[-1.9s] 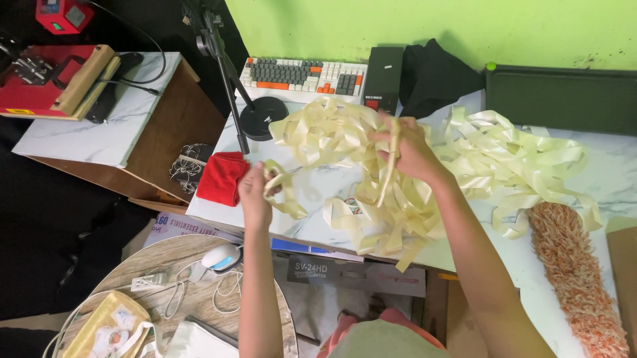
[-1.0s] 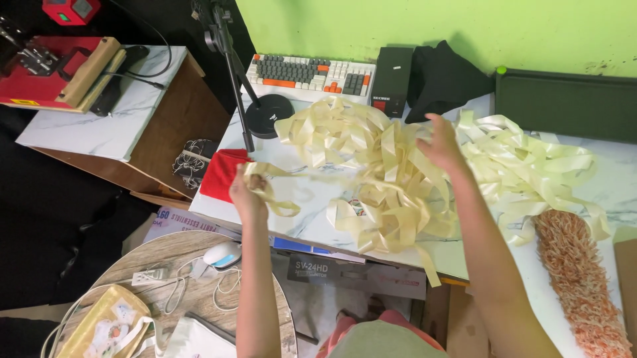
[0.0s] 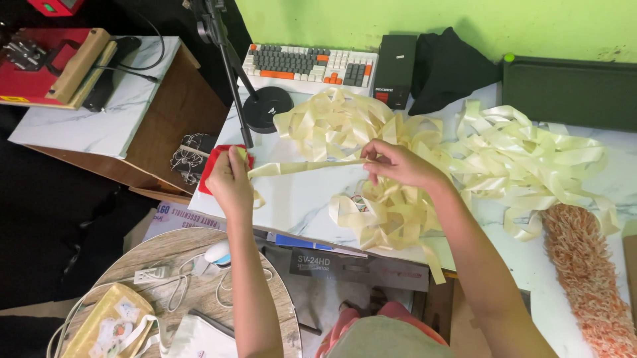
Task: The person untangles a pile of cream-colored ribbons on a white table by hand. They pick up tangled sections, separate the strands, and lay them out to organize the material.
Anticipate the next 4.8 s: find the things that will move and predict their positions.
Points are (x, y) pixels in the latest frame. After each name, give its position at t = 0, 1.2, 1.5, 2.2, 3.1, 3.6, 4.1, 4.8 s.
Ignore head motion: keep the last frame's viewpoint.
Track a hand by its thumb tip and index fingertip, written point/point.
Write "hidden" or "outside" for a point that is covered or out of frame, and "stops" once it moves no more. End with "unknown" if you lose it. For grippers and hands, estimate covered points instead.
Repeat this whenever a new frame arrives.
left hand: (233, 147)/(242, 165) (290, 156)/(299, 171) (323, 158)/(331, 168) (324, 161)/(325, 170) (320, 168)/(321, 176) (322, 166)/(325, 176) (318, 166)/(322, 177) (315, 167)/(319, 176)
right hand: (367, 167)/(363, 163) (364, 169)/(355, 157) (353, 173)/(345, 165) (333, 182)/(338, 167) (337, 183)/(341, 179) (334, 194)/(335, 187) (337, 185)/(342, 182) (340, 190)/(348, 189)

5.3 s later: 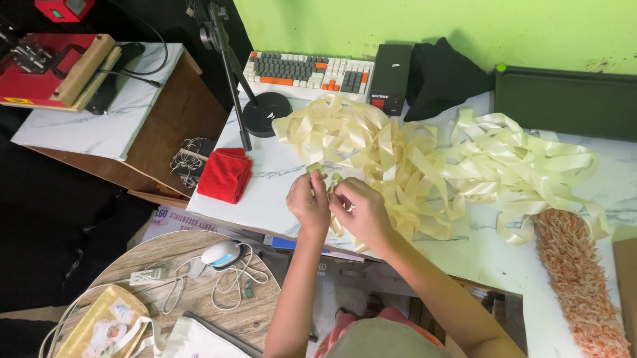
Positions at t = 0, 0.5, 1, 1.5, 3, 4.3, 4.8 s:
left hand: (316, 171)/(318, 178) (317, 172)/(323, 188) (312, 181)/(321, 198) (226, 178)/(242, 183) (349, 188)/(341, 194) (236, 159)/(250, 167) (277, 159)/(291, 171)
right hand: (332, 197)/(341, 199) (335, 193)/(336, 188) (359, 177)/(364, 169) (432, 163)/(426, 157) (394, 150)/(383, 166) (448, 158)/(443, 167) (340, 204)/(337, 171)

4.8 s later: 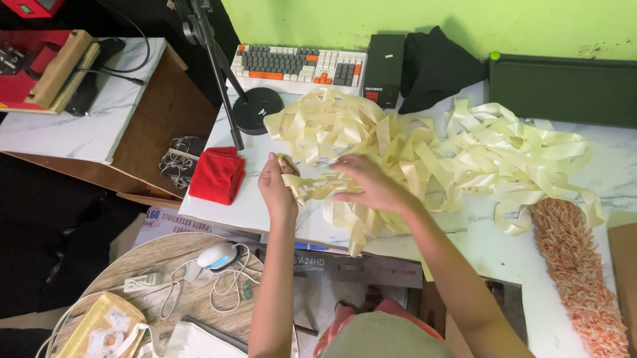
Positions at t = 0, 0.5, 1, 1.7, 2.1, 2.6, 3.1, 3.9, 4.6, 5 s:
tangled cream satin ribbon: (366, 154) (363, 158) (367, 156) (360, 171) (359, 168) (350, 153) (359, 161) (362, 166) stops
left hand: (269, 155)/(284, 167) (245, 156)/(263, 170) (188, 178)/(205, 182) (306, 124)/(320, 137) (300, 116)/(319, 131) (127, 135)/(162, 134) (240, 132)/(250, 140) (250, 100)/(270, 119) (292, 124)/(305, 137) (301, 113)/(312, 128)
right hand: (335, 199)/(330, 166) (336, 167)/(343, 166) (418, 121)/(412, 112) (332, 127)/(321, 117) (328, 118)/(322, 88) (374, 151)/(373, 138) (375, 114)/(371, 102) (359, 130)/(346, 115) (374, 111)/(355, 99) (354, 121)/(341, 105)

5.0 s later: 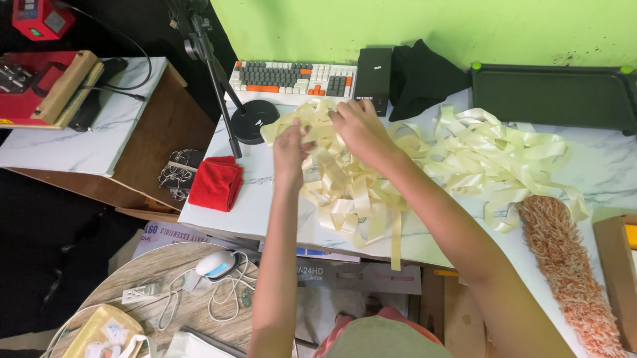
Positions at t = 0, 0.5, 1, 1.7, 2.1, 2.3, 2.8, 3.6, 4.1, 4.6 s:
tangled cream satin ribbon: (348, 171) (348, 163) (348, 173) (342, 167) (341, 176) (339, 173) (340, 160) (328, 167) (333, 170) (338, 170)
left hand: (294, 121)/(305, 135) (161, 151)/(186, 154) (316, 123)/(319, 135) (155, 135)/(176, 142) (293, 128)/(301, 145) (302, 137)/(305, 155) (294, 164)/(307, 178) (284, 219)/(282, 202) (279, 205)/(290, 215) (258, 201)/(273, 214)
right hand: (345, 127)/(331, 113) (399, 126)/(391, 119) (341, 142)/(338, 141) (412, 136)/(412, 124) (309, 165)/(299, 126) (321, 161)/(317, 148) (308, 180)/(309, 179) (309, 196)/(296, 202) (291, 223)/(264, 199) (290, 209)/(288, 211)

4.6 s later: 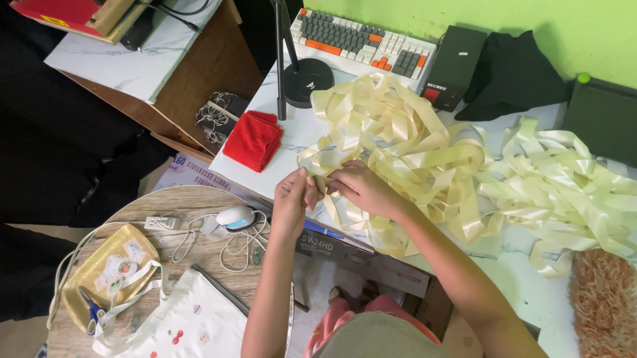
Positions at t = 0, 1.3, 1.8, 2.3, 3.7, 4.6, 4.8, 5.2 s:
left hand: (303, 170)/(315, 186) (280, 177)/(280, 200) (299, 147)/(309, 169) (287, 139)/(301, 119) (237, 152)/(246, 169) (321, 145)/(332, 161) (319, 143)/(332, 159) (298, 125)/(320, 129)
right hand: (334, 186)/(331, 187) (399, 126)/(393, 127) (334, 179)/(313, 134) (332, 176)/(322, 182) (384, 147)/(373, 148) (328, 168)/(311, 135) (333, 159)/(319, 144) (344, 158)/(334, 158)

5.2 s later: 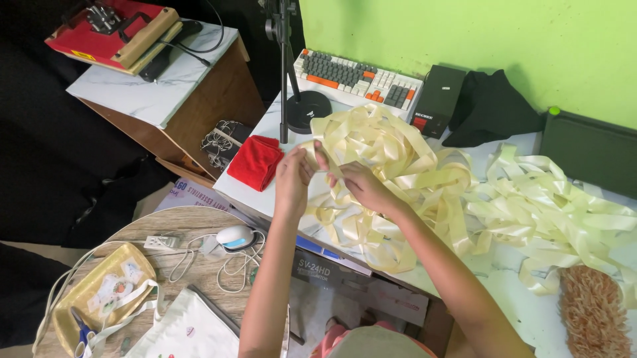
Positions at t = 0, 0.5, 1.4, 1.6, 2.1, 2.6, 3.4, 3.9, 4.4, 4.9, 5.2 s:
tangled cream satin ribbon: (390, 179) (373, 180) (383, 179) (384, 183) (384, 184) (391, 180) (384, 181) (378, 182) (385, 183) (393, 183) (380, 184)
left hand: (303, 148)/(322, 152) (297, 156)/(299, 122) (264, 137)/(272, 162) (240, 130)/(253, 156) (202, 130)/(214, 138) (223, 131)/(238, 151) (312, 131)/(335, 136) (316, 152)/(309, 136) (274, 137)/(266, 150) (234, 154)/(243, 167) (316, 168)/(311, 181)
right hand: (342, 181)/(334, 180) (367, 183)/(353, 186) (392, 132)/(385, 131) (386, 134)/(383, 135) (388, 147)/(382, 138) (440, 104)/(440, 119) (351, 163)/(340, 165) (381, 175)/(376, 181) (412, 144)/(410, 137) (444, 130)/(442, 134) (361, 172)/(354, 136)

